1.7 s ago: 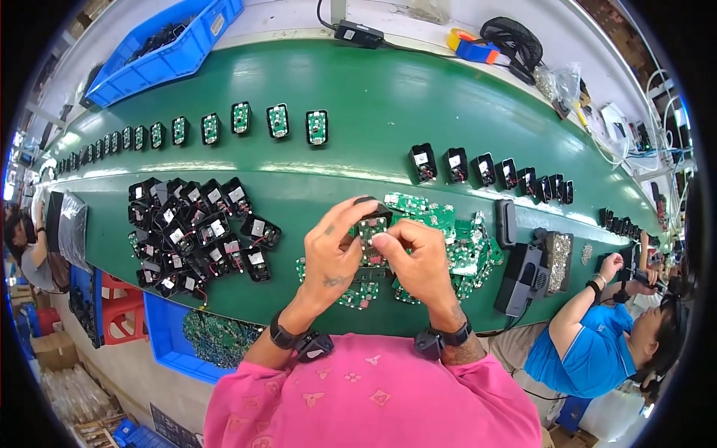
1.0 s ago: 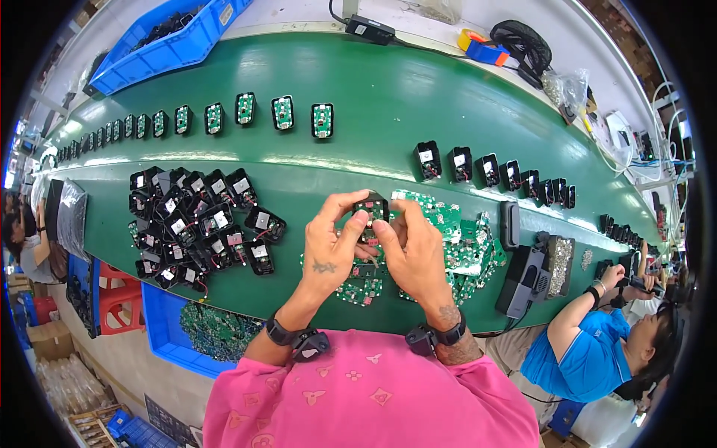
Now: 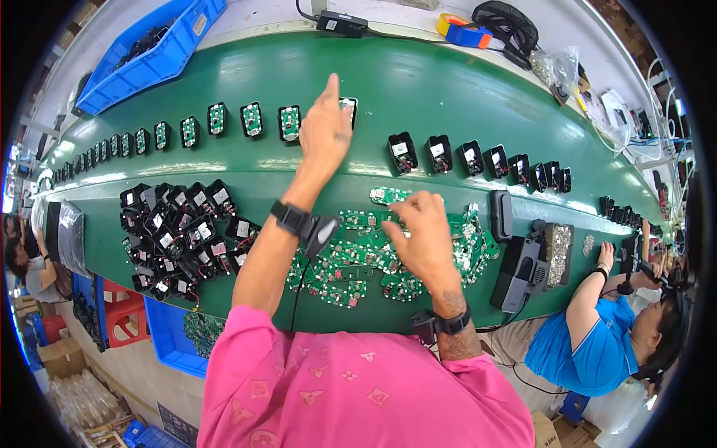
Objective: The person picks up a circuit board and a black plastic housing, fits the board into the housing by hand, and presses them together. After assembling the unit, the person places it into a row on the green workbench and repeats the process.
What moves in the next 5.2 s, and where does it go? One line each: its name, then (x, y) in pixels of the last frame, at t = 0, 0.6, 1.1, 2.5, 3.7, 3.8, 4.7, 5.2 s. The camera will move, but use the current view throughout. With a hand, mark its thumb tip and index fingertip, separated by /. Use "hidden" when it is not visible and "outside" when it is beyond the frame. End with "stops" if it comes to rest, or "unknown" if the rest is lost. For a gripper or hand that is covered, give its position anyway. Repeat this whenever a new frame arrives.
black housing with green circuit board: (346, 113) (326, 115) stops
black plastic housing: (402, 152) (371, 154) (333, 215) (350, 236) (353, 242) (354, 244) (329, 226) (338, 227)
green circuit board: hidden (408, 248) (359, 246) (385, 219) (364, 232) (363, 233) (352, 233) (344, 240)
left hand: (351, 113)/(341, 82) (386, 176)/(393, 149) (329, 255)/(369, 210) (367, 233)/(352, 206) (359, 247)/(357, 205) (359, 244)/(358, 210) (340, 239)/(335, 194) (346, 244)/(345, 197)
right hand: (390, 223)/(395, 206) (403, 247)/(403, 210) (376, 249)/(366, 220) (395, 222)/(395, 203) (378, 236)/(375, 215) (374, 238)/(372, 216) (374, 231)/(375, 226) (370, 236)/(367, 230)

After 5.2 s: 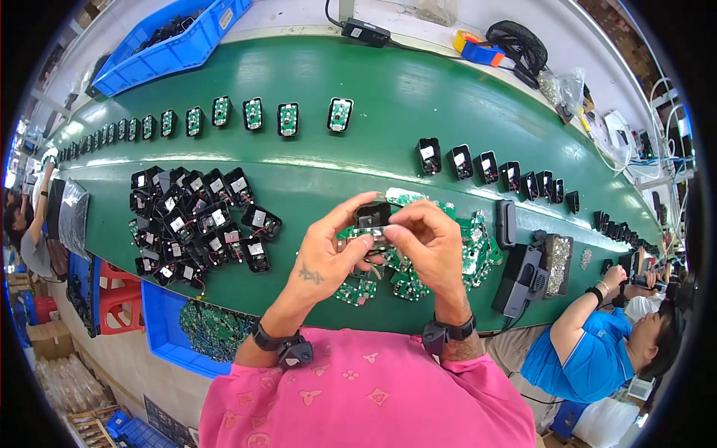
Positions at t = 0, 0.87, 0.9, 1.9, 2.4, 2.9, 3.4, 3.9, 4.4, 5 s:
black plastic housing: (372, 217) (369, 212) (369, 212) (369, 216) (361, 213) (375, 216) (375, 223) (372, 225) (367, 221) (351, 124)
green circuit board: (367, 234) (369, 229) (369, 230) (362, 234) (362, 225) (371, 227) (376, 232) (373, 227) (367, 222) (351, 124)
left hand: (371, 237)/(371, 193) (367, 232)/(361, 186) (367, 233)/(361, 187) (357, 247)/(370, 194) (357, 237)/(359, 194) (374, 244)/(369, 197) (357, 240)/(372, 197) (354, 233)/(366, 197) (360, 209)/(364, 194) (348, 116)/(346, 103)
right hand: (391, 232)/(390, 226) (383, 242)/(385, 242) (383, 242)/(385, 243) (380, 242)/(387, 241) (377, 233)/(383, 233) (380, 239)/(390, 235) (378, 234)/(389, 252) (376, 223)/(388, 239) (373, 214)/(371, 191) (362, 256)/(367, 241)

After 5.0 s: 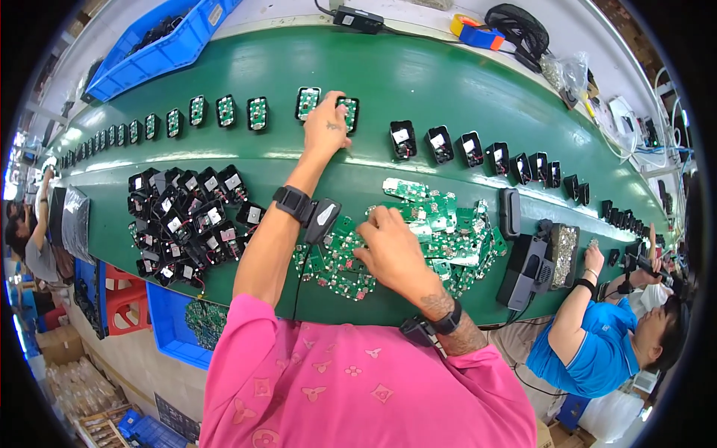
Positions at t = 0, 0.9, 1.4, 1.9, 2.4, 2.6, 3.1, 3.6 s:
black plastic housing: (402, 139) (387, 197) (367, 237) (354, 245) (361, 238) (360, 240) (345, 205) (344, 215)
green circuit board: hidden (411, 227) (377, 217) (366, 225) (363, 231) (360, 235) (364, 219) (362, 229)
left hand: (342, 107)/(340, 93) (376, 203)/(383, 203) (367, 237)/(375, 234) (366, 243)/(370, 218) (368, 243)/(371, 208) (372, 239)/(375, 205) (353, 225)/(348, 179) (351, 237)/(358, 190)
right hand: (360, 250)/(366, 234) (422, 224)/(410, 229) (394, 230)/(385, 207) (382, 246)/(374, 216) (381, 240)/(374, 221) (373, 238)/(370, 226) (372, 231)/(375, 230) (371, 241)/(374, 239)

